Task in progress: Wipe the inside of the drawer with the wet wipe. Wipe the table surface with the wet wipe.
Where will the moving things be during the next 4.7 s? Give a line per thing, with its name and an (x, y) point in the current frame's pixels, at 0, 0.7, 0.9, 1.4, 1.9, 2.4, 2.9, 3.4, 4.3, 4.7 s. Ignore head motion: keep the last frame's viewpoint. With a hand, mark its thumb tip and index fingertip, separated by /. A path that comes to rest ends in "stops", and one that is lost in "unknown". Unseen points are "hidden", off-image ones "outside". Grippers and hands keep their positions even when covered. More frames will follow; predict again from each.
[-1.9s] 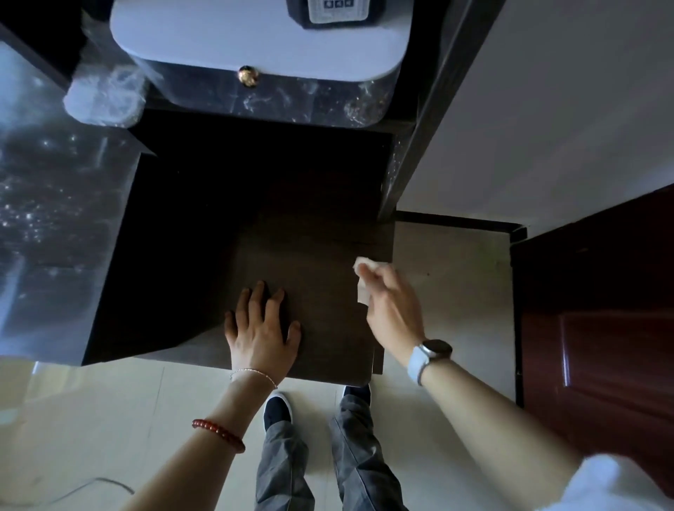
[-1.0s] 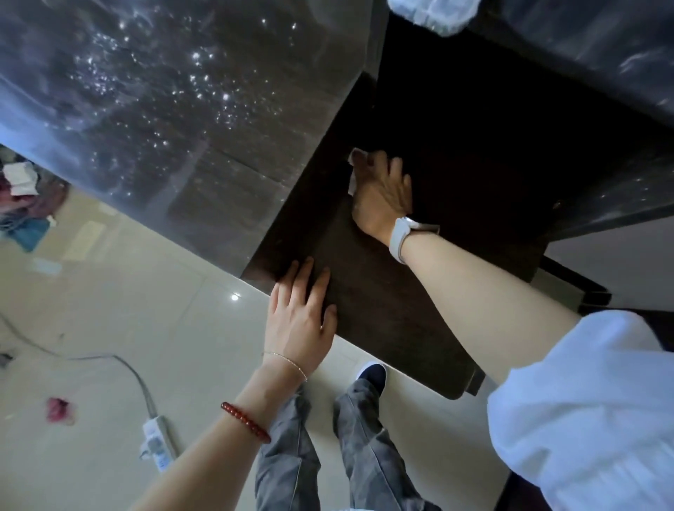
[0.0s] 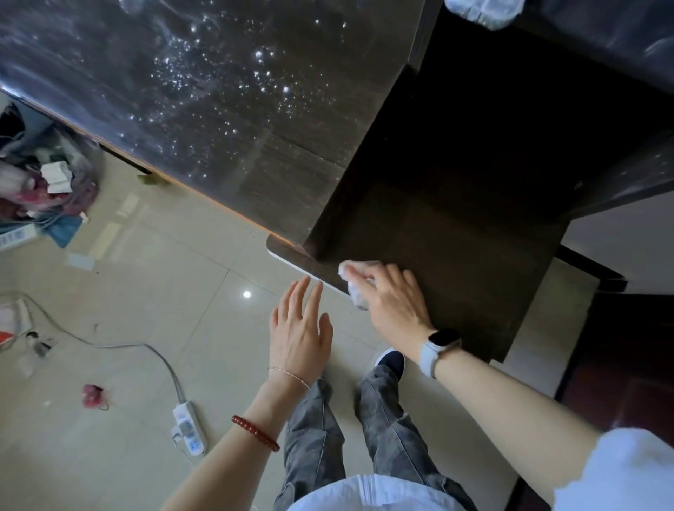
white wet wipe: (357, 279) (281, 266) (272, 266) (405, 307) (434, 262) (426, 297) (309, 141) outside outside (376, 50)
left hand: (323, 313)/(317, 288) (253, 305)/(246, 269) (238, 302)/(233, 268) (376, 322)/(385, 291) (421, 263)/(420, 229) (410, 287)/(409, 281) (282, 144)/(288, 124) outside outside (343, 62)/(378, 78)
right hand: (370, 290)/(351, 267) (288, 275)/(284, 262) (282, 274)/(279, 250) (419, 318)/(415, 295) (481, 348)/(472, 313) (485, 350)/(480, 320) (440, 219)/(428, 174) (363, 139)/(374, 104) (337, 123)/(367, 100) (339, 115)/(366, 98)

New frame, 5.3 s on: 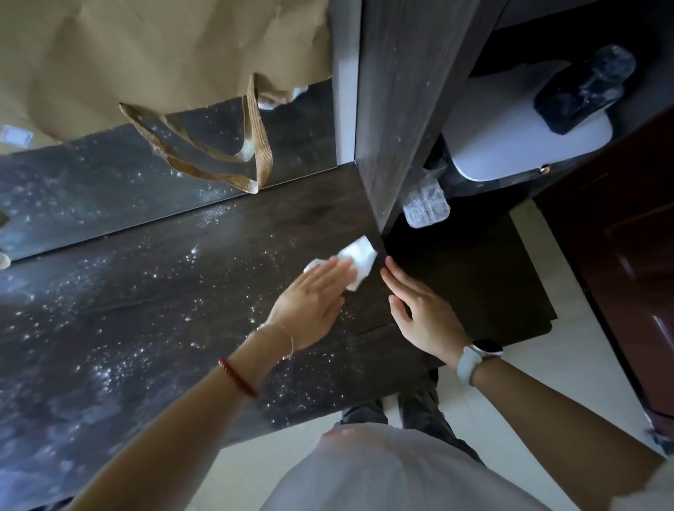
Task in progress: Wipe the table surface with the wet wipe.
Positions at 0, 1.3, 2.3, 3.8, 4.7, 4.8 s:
white wet wipe: (351, 263) (345, 165) (390, 331) (401, 370) (356, 355) (374, 349)
left hand: (338, 297)/(349, 271) (349, 188)/(349, 165) (396, 361)/(395, 332) (395, 408)/(413, 370) (223, 414)/(210, 385) (223, 412)/(209, 384)
right hand: (390, 297)/(380, 269) (387, 301)/(379, 266) (439, 304)/(425, 277) (446, 350)/(427, 324) (367, 373)/(369, 354) (378, 367)/(376, 338)

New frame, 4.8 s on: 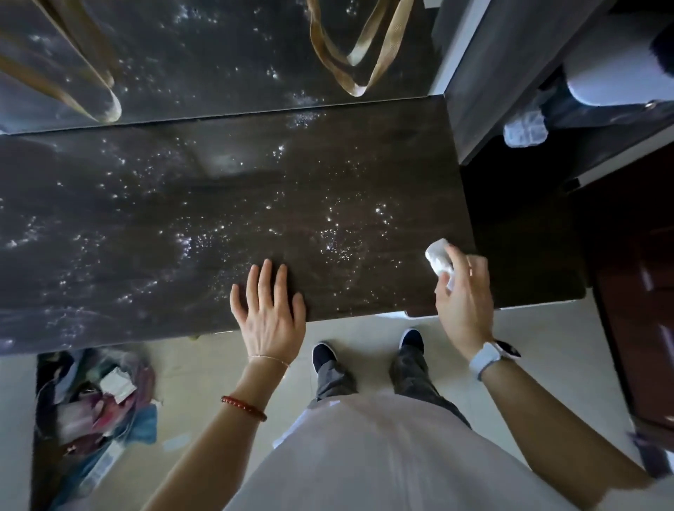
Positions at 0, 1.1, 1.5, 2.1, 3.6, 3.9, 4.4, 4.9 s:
white wet wipe: (441, 260) (378, 224) (348, 214) (413, 148) (251, 113) (121, 133) (310, 144) (250, 217)
left hand: (295, 292)/(279, 270) (251, 249)/(239, 224) (256, 242)/(251, 222) (251, 227)/(247, 219) (91, 189)/(90, 175) (60, 211)/(57, 193) (149, 216)/(151, 199) (162, 229)/(152, 200)
right hand: (442, 277)/(446, 251) (361, 254)/(370, 225) (337, 250)/(338, 218) (381, 160)/(406, 151) (219, 134)/(249, 113) (100, 158)/(114, 126) (290, 164)/(314, 143) (254, 251)/(246, 223)

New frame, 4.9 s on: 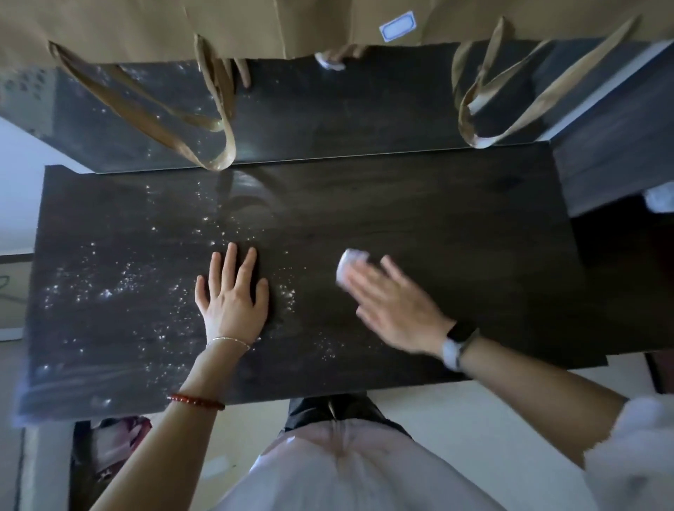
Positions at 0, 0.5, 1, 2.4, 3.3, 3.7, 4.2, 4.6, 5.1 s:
white wet wipe: (353, 268) (378, 300) (249, 335) (331, 240) (207, 227) (264, 197) (229, 178) (106, 182) (70, 183)
left hand: (261, 278)/(250, 246) (259, 274)/(249, 243) (234, 278)/(239, 251) (102, 330)/(98, 304) (88, 263)/(62, 234) (80, 255)/(53, 228) (71, 258)/(68, 237) (66, 257)/(64, 236) (36, 266)/(15, 239)
right hand: (360, 305)/(347, 273) (373, 340)/(370, 302) (229, 376)/(241, 334) (302, 260)/(326, 238) (196, 274)/(203, 236) (256, 246)/(259, 203) (200, 199)/(232, 184) (90, 213)/(100, 182) (50, 227)/(77, 188)

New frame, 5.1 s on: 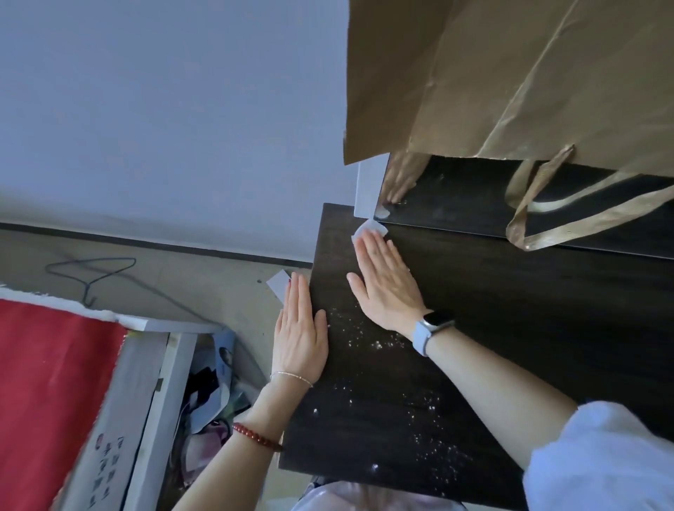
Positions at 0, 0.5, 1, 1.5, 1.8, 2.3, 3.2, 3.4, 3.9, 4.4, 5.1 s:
white wet wipe: (370, 233) (323, 323) (295, 391) (370, 339) (469, 299) (431, 322) (389, 357) (430, 352) (485, 405) (438, 379) (449, 442)
left hand: (319, 305)/(301, 273) (301, 332)/(304, 303) (277, 346)/(276, 316) (336, 365)/(317, 325) (336, 362)/(318, 324) (463, 361)/(434, 312) (384, 395)/(397, 357) (450, 382)/(433, 341) (485, 392)/(482, 386) (491, 403)/(472, 354) (504, 507)/(496, 451)
right hand: (351, 273)/(360, 235) (338, 360)/(322, 329) (317, 432)/(294, 398) (362, 387)/(360, 344) (443, 329)/(446, 300) (556, 395)/(561, 362) (590, 412)/(592, 374) (598, 428)/(604, 391) (617, 445)/(609, 407) (612, 444)/(608, 404) (560, 431)/(577, 397)

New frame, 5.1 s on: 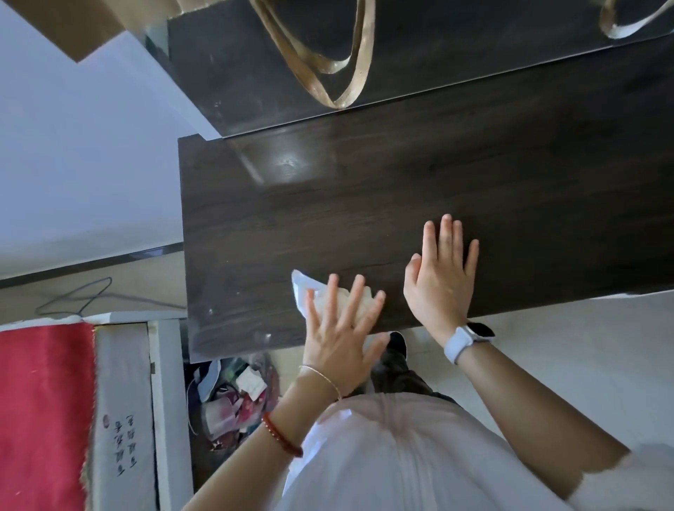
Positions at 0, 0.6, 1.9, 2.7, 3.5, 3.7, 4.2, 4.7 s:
white wet wipe: (329, 297) (263, 321) (203, 313) (402, 307) (199, 328) (242, 279) (509, 249) (331, 320)
left hand: (381, 331)/(374, 293) (285, 337)/(296, 317) (248, 314)/(220, 287) (447, 326)/(422, 298) (239, 308)/(202, 297) (298, 271)/(258, 250) (570, 294)/(551, 244) (374, 334)/(352, 307)
right hand: (419, 257)/(432, 225) (389, 275)/(407, 244) (391, 279)/(406, 247) (539, 286)/(534, 253) (417, 300)/(428, 261) (420, 298)/(427, 261) (632, 303)/(639, 273) (467, 304)/(470, 272)

